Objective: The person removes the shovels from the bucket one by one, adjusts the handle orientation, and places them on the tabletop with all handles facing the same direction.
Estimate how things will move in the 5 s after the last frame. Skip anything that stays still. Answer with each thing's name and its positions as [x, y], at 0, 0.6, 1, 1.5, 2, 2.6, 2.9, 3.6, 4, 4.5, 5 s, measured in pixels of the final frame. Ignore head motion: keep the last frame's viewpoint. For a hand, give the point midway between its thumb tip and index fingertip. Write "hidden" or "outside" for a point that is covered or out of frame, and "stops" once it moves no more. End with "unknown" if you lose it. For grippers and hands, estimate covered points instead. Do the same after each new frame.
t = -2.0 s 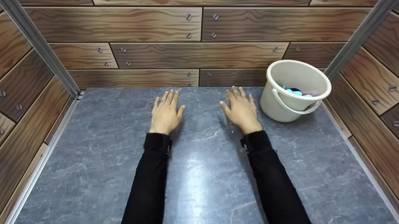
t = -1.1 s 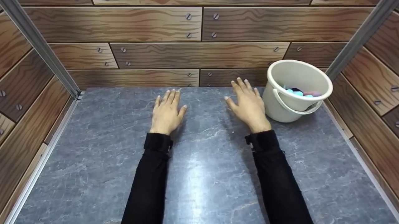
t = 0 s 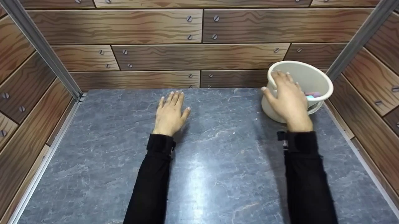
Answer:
light blue toy shovel: hidden hidden hidden hidden hidden [295, 87] [295, 84] [297, 82] [300, 80] [302, 72] [306, 61]
right hand: [270, 84] [289, 84] [295, 91] [300, 99] [300, 96] [298, 88] [297, 89] [306, 80] [310, 76] [314, 68] [317, 59]

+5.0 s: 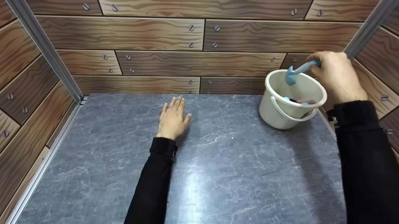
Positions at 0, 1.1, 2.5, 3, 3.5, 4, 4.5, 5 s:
light blue toy shovel: [301, 70] [278, 61] [242, 80] [232, 89] [223, 97] [217, 103] [215, 108] [212, 108]
left hand: [193, 110] [204, 103] [214, 98] [217, 99] [221, 103] [224, 110] [224, 112] [221, 113]
right hand: [312, 68] [288, 67] [255, 88] [246, 96] [238, 104] [232, 112] [229, 116] [227, 114]

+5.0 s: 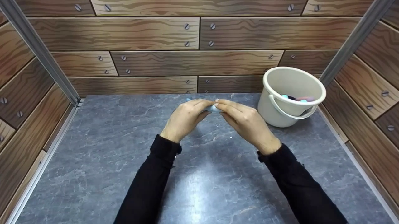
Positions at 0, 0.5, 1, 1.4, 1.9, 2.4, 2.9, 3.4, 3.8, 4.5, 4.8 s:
light blue toy shovel: [209, 108] [199, 107] [188, 103] [173, 103] [159, 105] [147, 103] [135, 101] [130, 101] [127, 99] [126, 102] [126, 105]
left hand: [218, 112] [206, 111] [194, 107] [182, 106] [169, 109] [156, 107] [144, 105] [139, 104] [135, 98] [134, 102] [135, 109]
right hand: [224, 114] [220, 115] [220, 119] [220, 124] [219, 131] [218, 136] stops

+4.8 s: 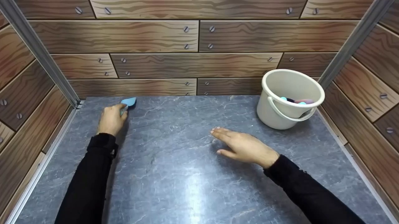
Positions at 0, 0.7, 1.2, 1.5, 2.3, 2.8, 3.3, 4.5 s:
left hand: [134, 111] [132, 124] [147, 113] [156, 111] [184, 113] [200, 121] [212, 130] [223, 142]
right hand: [220, 144] [220, 143] [225, 135] [229, 129] [244, 115] [254, 109] [271, 94] [302, 105]

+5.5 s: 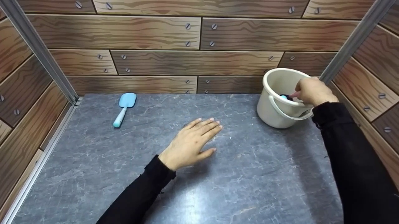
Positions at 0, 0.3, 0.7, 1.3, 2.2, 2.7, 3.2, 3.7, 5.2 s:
purple toy shovel with pink handle: [294, 95] [294, 92] [296, 88] [295, 84] [298, 70] [295, 64] [284, 63] [272, 66] [241, 84]
right hand: [297, 100] [299, 92] [304, 85] [305, 82] [310, 71] [309, 68] [300, 67] [288, 71] [259, 91]

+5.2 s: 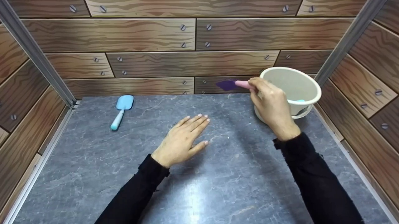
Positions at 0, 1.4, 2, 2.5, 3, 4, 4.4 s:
purple toy shovel with pink handle: [236, 83] [210, 107] [203, 119] [197, 127] [196, 128] [174, 114] [163, 112]
left hand: [214, 133] [209, 126] [207, 127] [206, 130] [203, 131] [180, 118] [170, 117]
right hand: [254, 90] [231, 112] [220, 123] [212, 131] [211, 132] [218, 133] [219, 135]

